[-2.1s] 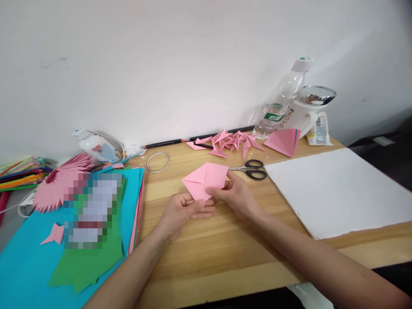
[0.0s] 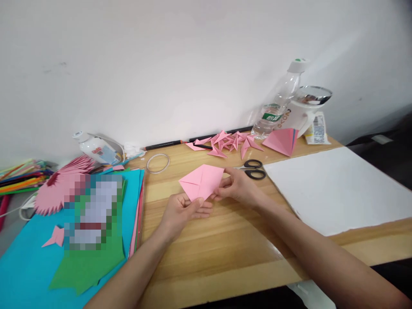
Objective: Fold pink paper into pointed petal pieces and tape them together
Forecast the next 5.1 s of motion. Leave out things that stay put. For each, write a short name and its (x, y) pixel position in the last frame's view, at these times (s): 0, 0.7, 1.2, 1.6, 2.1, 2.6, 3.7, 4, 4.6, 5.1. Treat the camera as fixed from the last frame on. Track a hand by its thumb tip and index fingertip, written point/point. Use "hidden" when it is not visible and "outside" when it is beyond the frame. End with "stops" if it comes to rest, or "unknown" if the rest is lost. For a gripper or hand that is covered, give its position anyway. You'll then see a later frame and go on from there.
folded pink paper square: (202, 183) (208, 188) (195, 191) (190, 195) (192, 194) (193, 195) (193, 190) (196, 185) (198, 188) (199, 186)
left hand: (207, 200)/(209, 200) (207, 200)/(206, 199) (195, 188)/(195, 193) (192, 187)/(191, 187) (197, 190)/(196, 184) (197, 191)/(198, 184) (199, 193)/(202, 192) (204, 197)/(205, 191) (203, 194)/(206, 196) (202, 192)/(207, 196)
right hand: (214, 192)/(212, 177) (216, 178)/(220, 174) (207, 189)/(204, 190) (205, 206)/(200, 201) (204, 209)/(200, 204) (203, 214)/(196, 213) (202, 202)/(206, 201) (204, 199)/(210, 196) (203, 199)/(203, 189) (206, 194)/(205, 188)

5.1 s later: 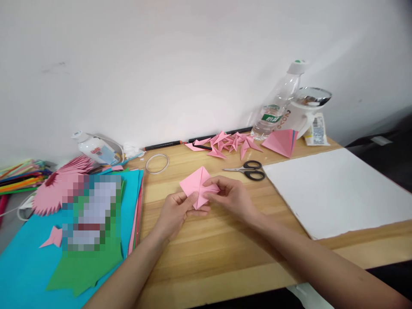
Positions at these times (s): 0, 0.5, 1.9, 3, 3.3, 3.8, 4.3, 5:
left hand: (201, 193)/(206, 197) (205, 202)/(207, 201) (205, 199)/(212, 204) (204, 197)/(210, 205) (204, 197)/(210, 204) (209, 206)/(213, 210) (207, 201)/(211, 205) (203, 198)/(205, 209)

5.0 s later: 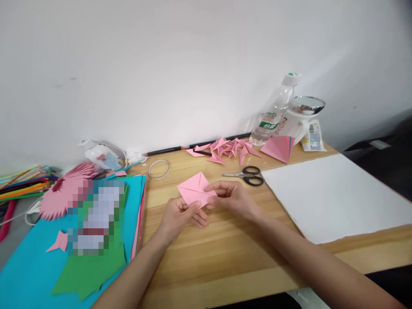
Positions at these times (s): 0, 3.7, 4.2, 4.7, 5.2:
folded pink paper square: (197, 191) (207, 195) (207, 195) (205, 194) (207, 206)

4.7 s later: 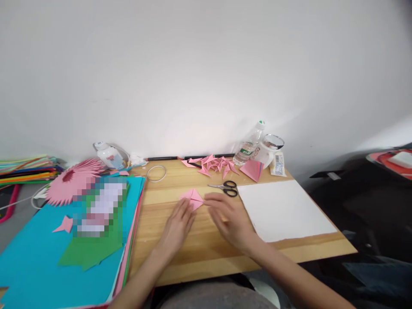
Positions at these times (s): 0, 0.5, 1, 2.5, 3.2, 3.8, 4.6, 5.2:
folded pink paper square: (192, 200) (193, 211) (193, 214) (193, 216) (194, 214) (197, 212) (193, 211) (193, 212)
left hand: (191, 215)/(194, 206) (189, 221)/(193, 212) (189, 220)/(191, 208) (190, 225)/(196, 222) (186, 224)/(193, 222) (187, 225)/(194, 220) (184, 218)/(189, 208) (185, 213)/(188, 204)

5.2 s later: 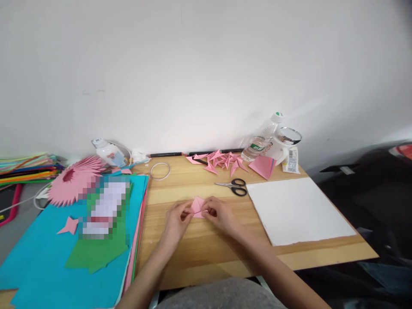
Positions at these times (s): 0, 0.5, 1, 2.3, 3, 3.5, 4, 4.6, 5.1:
left hand: (191, 214)/(194, 203) (189, 219)/(195, 212) (194, 237)/(202, 222) (195, 233)/(198, 221) (201, 233)/(200, 221) (205, 236)/(201, 222) (210, 243)/(203, 220) (202, 238)/(206, 218) (202, 238)/(209, 217)

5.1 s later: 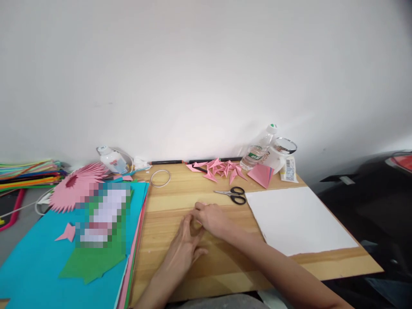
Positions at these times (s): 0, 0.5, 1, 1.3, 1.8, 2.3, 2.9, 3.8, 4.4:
folded pink paper square: (200, 214) (199, 213) (199, 213) (203, 214) (201, 223) (200, 224) (200, 227) stops
left hand: (201, 248)/(208, 225) (202, 245)/(206, 228) (202, 251)/(198, 223) (203, 249)/(202, 224) (191, 240)/(197, 229) (193, 242)/(196, 231) (193, 245)/(196, 235) (191, 244)/(197, 232) (193, 247)/(197, 231)
right hand: (199, 218)/(196, 219) (194, 214)/(193, 214) (204, 225)/(204, 226) (210, 227)/(210, 230) (205, 213)/(200, 212) (204, 216)/(197, 215) (204, 229)/(195, 222) (210, 232)/(196, 226) (210, 233)/(196, 226)

